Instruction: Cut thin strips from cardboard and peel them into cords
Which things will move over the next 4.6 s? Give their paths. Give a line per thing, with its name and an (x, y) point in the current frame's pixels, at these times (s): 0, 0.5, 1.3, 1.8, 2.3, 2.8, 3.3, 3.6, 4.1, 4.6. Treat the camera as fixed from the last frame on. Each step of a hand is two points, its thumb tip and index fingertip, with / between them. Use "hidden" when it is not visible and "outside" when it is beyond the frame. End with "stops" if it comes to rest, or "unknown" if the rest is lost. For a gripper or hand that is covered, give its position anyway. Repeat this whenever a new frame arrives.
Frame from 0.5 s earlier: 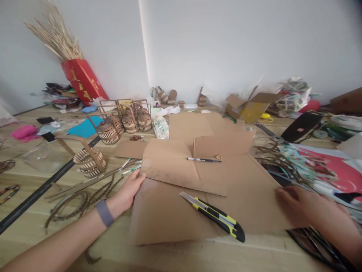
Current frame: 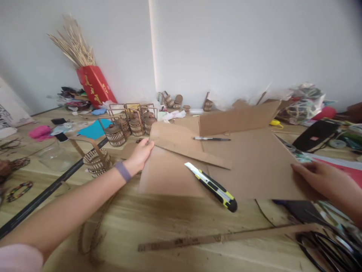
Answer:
large flattened cardboard sheet: (226, 155) (209, 138) (207, 143) stops
thin printed cardboard strip: (226, 237) (226, 237) (236, 233) (232, 223) (221, 218) (211, 220) (208, 221) (204, 221) (206, 233) (201, 231)
left hand: (156, 141)/(156, 141) (166, 122)/(162, 121) (173, 233)/(177, 228) (207, 229)/(208, 226) (200, 218)/(199, 222) (200, 217)/(201, 222) (201, 221)/(204, 222) (200, 223)/(205, 218) (201, 232)/(205, 242) (198, 232)/(197, 244)
right hand: (292, 163)/(292, 171) (246, 140)/(248, 137) (258, 234)/(260, 235) (254, 231)/(250, 229) (242, 226)/(240, 223) (206, 221)/(210, 229) (209, 222)/(206, 216) (209, 221)/(205, 226) (208, 237)/(209, 248) (204, 226)/(204, 238)

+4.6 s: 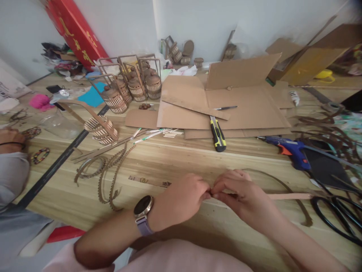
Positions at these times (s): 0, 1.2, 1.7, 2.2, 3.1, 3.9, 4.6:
thin printed cardboard strip: (211, 193) (208, 185) (208, 182) (203, 183) (202, 184) (200, 182) (197, 181)
black scissors: (339, 214) (339, 214) (336, 210) (248, 212) (251, 190) (218, 188) (217, 188)
left hand: (207, 193)/(205, 201) (202, 185)/(202, 189) (198, 180)/(197, 187) (195, 180)/(194, 186) (194, 181)/(193, 185) (196, 181)/(195, 184) (192, 176)/(193, 181)
right hand: (214, 189)/(214, 198) (243, 168)/(236, 167) (330, 206)/(339, 217) (265, 235)/(239, 221) (255, 197)/(240, 180) (219, 190)/(213, 183) (221, 187)/(212, 183)

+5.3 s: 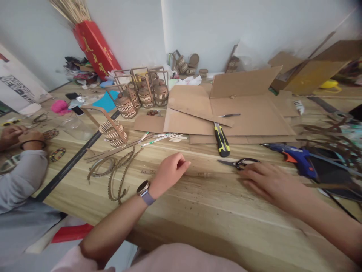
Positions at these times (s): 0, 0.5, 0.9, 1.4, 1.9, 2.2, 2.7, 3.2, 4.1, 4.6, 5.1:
thin printed cardboard strip: (205, 175) (204, 173) (222, 156) (214, 131) (223, 138) (215, 129) (202, 129) (201, 132) (200, 125) (201, 122) (195, 128)
left hand: (188, 163)/(182, 168) (191, 168)/(194, 161) (186, 181)/(185, 190) (204, 170)/(202, 179) (214, 183)/(215, 187) (212, 181)/(213, 180) (208, 174)/(208, 171) (211, 178)/(210, 172) (213, 183)/(210, 173) (212, 185)/(211, 174) (215, 184)/(211, 172)
right hand: (245, 181)/(238, 176) (240, 175)/(237, 174) (271, 135)/(258, 137) (215, 161)/(214, 164) (208, 176)/(210, 187) (209, 181)/(207, 189) (206, 193)/(204, 196) (208, 194)/(205, 198) (206, 191)/(206, 199) (207, 192)/(209, 201) (208, 193)/(209, 201)

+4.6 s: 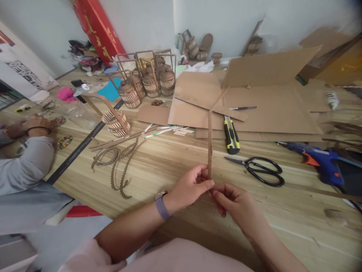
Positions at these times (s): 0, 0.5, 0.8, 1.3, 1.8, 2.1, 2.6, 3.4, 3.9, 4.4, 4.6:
thin printed cardboard strip: (210, 115) (202, 121) (201, 124) (199, 124) (200, 125) (201, 125) (200, 125) (197, 123) (199, 118) (202, 117) (198, 120)
left hand: (217, 183)/(217, 171) (221, 183)/(217, 170) (221, 182)/(218, 170) (221, 193)/(213, 195) (213, 193)/(212, 198) (216, 193)/(211, 198) (212, 195)/(210, 198) (220, 190)/(211, 192) (222, 189)/(210, 191) stops
right hand: (210, 189)/(212, 199) (211, 191)/(212, 199) (212, 193)/(214, 200) (219, 189)/(220, 197) (219, 191)/(220, 199) (218, 191)/(220, 201) (216, 192)/(218, 201) (214, 190)/(215, 195) (213, 192)/(213, 197) (214, 190)/(214, 199) (213, 188)/(214, 199)

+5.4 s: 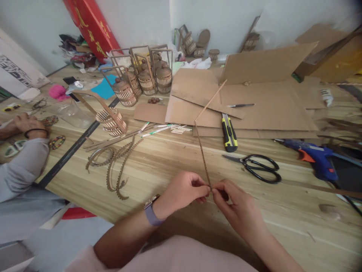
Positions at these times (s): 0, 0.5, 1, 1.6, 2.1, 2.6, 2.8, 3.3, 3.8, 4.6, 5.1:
thin printed cardboard strip: (196, 124) (199, 126) (200, 126) (201, 126) (200, 126) (202, 126) (202, 127) (206, 133) (201, 123) (196, 124) (200, 127)
left hand: (210, 190)/(208, 195) (207, 196)/(207, 197) (205, 197)/(205, 198) (206, 198)/(206, 197) (207, 198)/(206, 198) (210, 201)/(207, 199) (209, 201)/(207, 200) (210, 206)/(208, 203) (208, 195)/(205, 195) (213, 194)/(205, 193) (202, 192)/(202, 199)
right hand: (214, 189)/(213, 198) (211, 193)/(211, 203) (209, 193)/(210, 203) (211, 194)/(211, 203) (210, 194)/(210, 202) (213, 196)/(212, 205) (213, 197)/(213, 205) (213, 198)/(219, 207) (212, 190)/(212, 194) (214, 188)/(212, 193) (211, 194)/(209, 198)

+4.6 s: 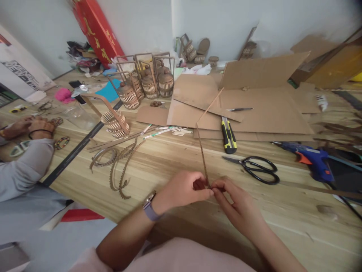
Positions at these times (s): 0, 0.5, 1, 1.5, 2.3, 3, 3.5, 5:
thin printed cardboard strip: (197, 126) (201, 129) (205, 134) (202, 135) (208, 133) (207, 133) (208, 136) (214, 136)
black scissors: (253, 166) (253, 166) (253, 166) (253, 166) (253, 166) (253, 166) (256, 168) (258, 200)
left hand: (213, 193)/(205, 193) (203, 192)/(203, 199) (204, 197)/(205, 203) (210, 196)/(209, 199) (211, 197)/(211, 202) (208, 192)/(210, 199) (206, 183)/(208, 192) (217, 197)/(217, 198)
right hand: (214, 187)/(212, 193) (211, 193)/(209, 198) (212, 199)/(209, 196) (214, 195)/(211, 197) (220, 190)/(218, 191) (239, 180)/(237, 174) (259, 175)/(249, 158) (222, 194)/(218, 192)

